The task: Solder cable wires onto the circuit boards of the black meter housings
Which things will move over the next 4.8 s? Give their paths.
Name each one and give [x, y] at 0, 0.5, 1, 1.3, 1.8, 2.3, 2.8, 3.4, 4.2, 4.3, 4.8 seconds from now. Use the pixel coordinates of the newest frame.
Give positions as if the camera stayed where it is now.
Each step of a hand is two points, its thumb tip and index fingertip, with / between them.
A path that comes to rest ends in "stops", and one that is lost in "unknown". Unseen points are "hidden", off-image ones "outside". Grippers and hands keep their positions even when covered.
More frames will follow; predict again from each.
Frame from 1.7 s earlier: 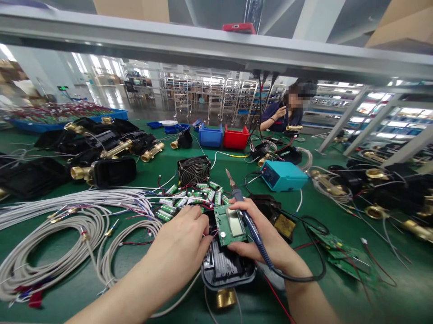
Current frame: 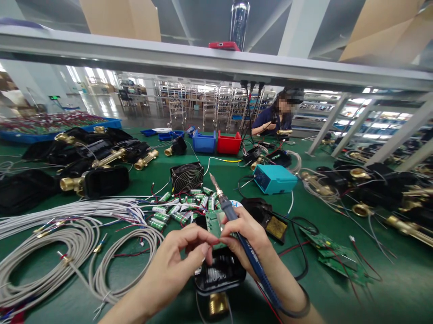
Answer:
blue-handled soldering iron: [238, 232] [238, 228] [236, 224] [239, 220] [282, 222] [282, 225] [277, 225] [274, 225] [276, 224] [278, 224] [211, 237]
coiled grey cable with red and blue tags: [127, 265] [124, 266] [129, 263] [130, 260] [133, 259] [134, 257] [135, 255] [136, 256] [136, 256] [135, 256] [128, 263]
left hand: [211, 242]/[219, 249] [205, 236]/[203, 246] [204, 239]/[206, 247] [202, 241]/[207, 251] [206, 243]/[208, 249] [204, 243]/[207, 250] [205, 244]/[209, 250] [204, 245]/[208, 252] [204, 244]/[209, 253] [204, 244]/[208, 252] [202, 244]/[211, 246]
right hand: [221, 235]/[221, 238] [221, 247]/[221, 224] [218, 250]/[219, 221] [218, 247]/[223, 224] [267, 214]/[264, 198] [291, 212]/[275, 221] [281, 211]/[267, 222] [277, 211]/[264, 222] [283, 209]/[269, 220] [289, 210]/[272, 220] [196, 238]/[187, 239]

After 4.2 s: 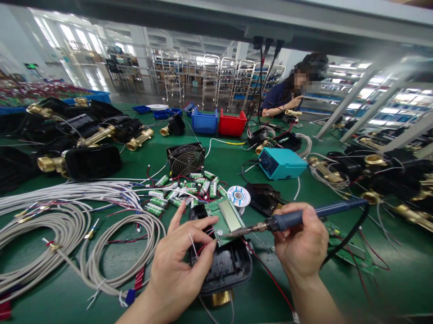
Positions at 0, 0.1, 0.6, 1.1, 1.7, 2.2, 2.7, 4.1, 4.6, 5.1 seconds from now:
blue-handled soldering iron: [296, 218] [299, 219] [218, 232] [245, 232] [245, 233] [288, 213] [304, 225] [262, 219] [302, 231] [297, 230]
green circuit board with LCD: [225, 221] [225, 221] [221, 219] [218, 216] [219, 216] [225, 219] stops
coiled grey cable with red and blue tags: [124, 253] [124, 253] [115, 262] [119, 258] [122, 256] stops
left hand: [208, 237]/[214, 247] [208, 236]/[212, 247] [206, 237]/[216, 240] [213, 238]/[216, 238] [211, 234]/[216, 240] [208, 237]/[212, 245] [204, 238]/[207, 248] [204, 241]/[209, 250] stops
right hand: [309, 202]/[285, 212] [318, 203]/[290, 213] [198, 233]/[187, 234] [225, 226]/[223, 234] [226, 230]/[224, 235] [274, 207]/[270, 191] [315, 207]/[293, 220] [246, 222]/[241, 205] [313, 212]/[291, 225] [304, 214]/[284, 225]

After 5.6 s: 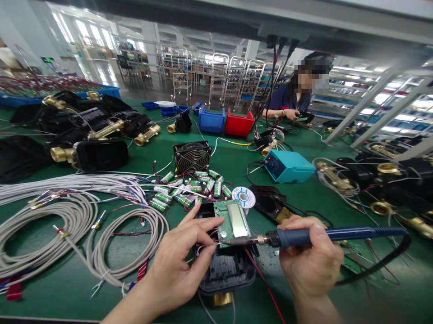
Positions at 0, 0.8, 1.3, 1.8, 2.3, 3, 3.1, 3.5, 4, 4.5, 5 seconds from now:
blue-handled soldering iron: [304, 237] [271, 224] [252, 210] [256, 219] stops
coiled grey cable with red and blue tags: [129, 248] [127, 249] [112, 254] [130, 248] [117, 242] [122, 256] [122, 252] [126, 248] stops
left hand: [208, 241]/[212, 251] [210, 242]/[213, 250] [214, 240]/[220, 248] [146, 268]/[148, 272] [97, 221]/[85, 222] [193, 264]/[184, 276] [204, 268]/[193, 273] [212, 243]/[203, 247] [199, 294]/[208, 293] [188, 291]/[209, 267] [203, 272]/[210, 279]
right hand: [312, 219]/[291, 231] [249, 223]/[249, 204] [234, 233]/[232, 203] [231, 237]/[231, 206] [233, 240]/[231, 208] stops

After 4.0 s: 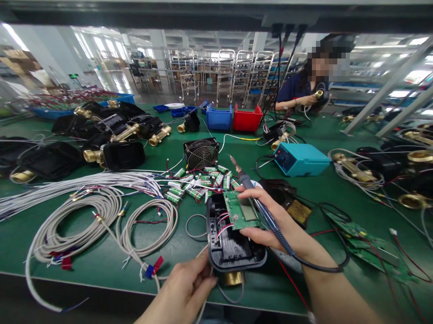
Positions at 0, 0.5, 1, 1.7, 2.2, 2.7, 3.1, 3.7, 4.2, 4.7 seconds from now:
blue-handled soldering iron: [260, 207] [262, 208] [261, 208] [261, 208] [260, 209] [261, 207] [260, 208] [265, 208] [272, 223] [269, 228]
left hand: [212, 276]/[220, 276] [201, 273]/[220, 253] [214, 257]/[221, 264] [214, 251]/[217, 262] [205, 268]/[210, 271] [218, 250]/[211, 262] [205, 237]/[212, 233] [223, 218]/[229, 233] [234, 228]/[243, 235] [227, 227]/[231, 237]
right hand: [240, 229]/[237, 199] [241, 230]/[238, 201] [241, 230]/[239, 200] [242, 229]/[238, 201] [241, 231]/[238, 201] [242, 229]/[239, 200] [241, 229]/[238, 200] [242, 223]/[241, 195] [247, 226]/[245, 226] [245, 227]/[244, 226]

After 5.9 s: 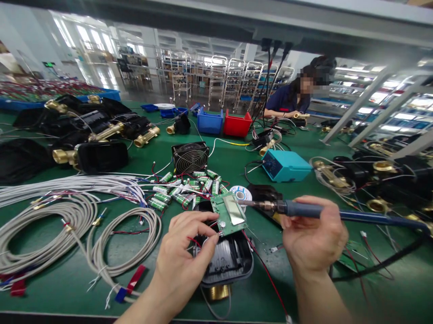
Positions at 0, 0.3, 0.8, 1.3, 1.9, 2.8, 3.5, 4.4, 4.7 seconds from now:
blue-handled soldering iron: [315, 212] [305, 218] [302, 216] [300, 217] [311, 212] [254, 210] [253, 210] [313, 214] [306, 220]
left hand: [210, 231]/[216, 240] [212, 231]/[217, 241] [211, 229]/[217, 239] [211, 231]/[217, 241] [210, 231]/[216, 242] [194, 242]/[196, 251] [219, 241]/[221, 256] [208, 233]/[213, 242] [209, 231]/[214, 243]
right hand: [326, 200]/[299, 201] [310, 203]/[289, 212] [301, 203]/[283, 213] [301, 204]/[282, 213] [321, 198]/[296, 204] [231, 219]/[235, 192] [231, 219]/[234, 195] [328, 206]/[302, 203] [310, 205]/[293, 215]

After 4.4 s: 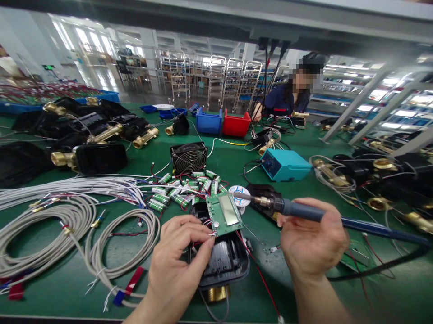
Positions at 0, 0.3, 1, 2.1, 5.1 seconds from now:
blue-handled soldering iron: [311, 213] [304, 220] [297, 220] [339, 206] [301, 196]
right hand: [326, 205]/[300, 203] [308, 205]/[291, 214] [299, 207]/[283, 216] [346, 194]/[331, 198] [218, 170]/[222, 168]

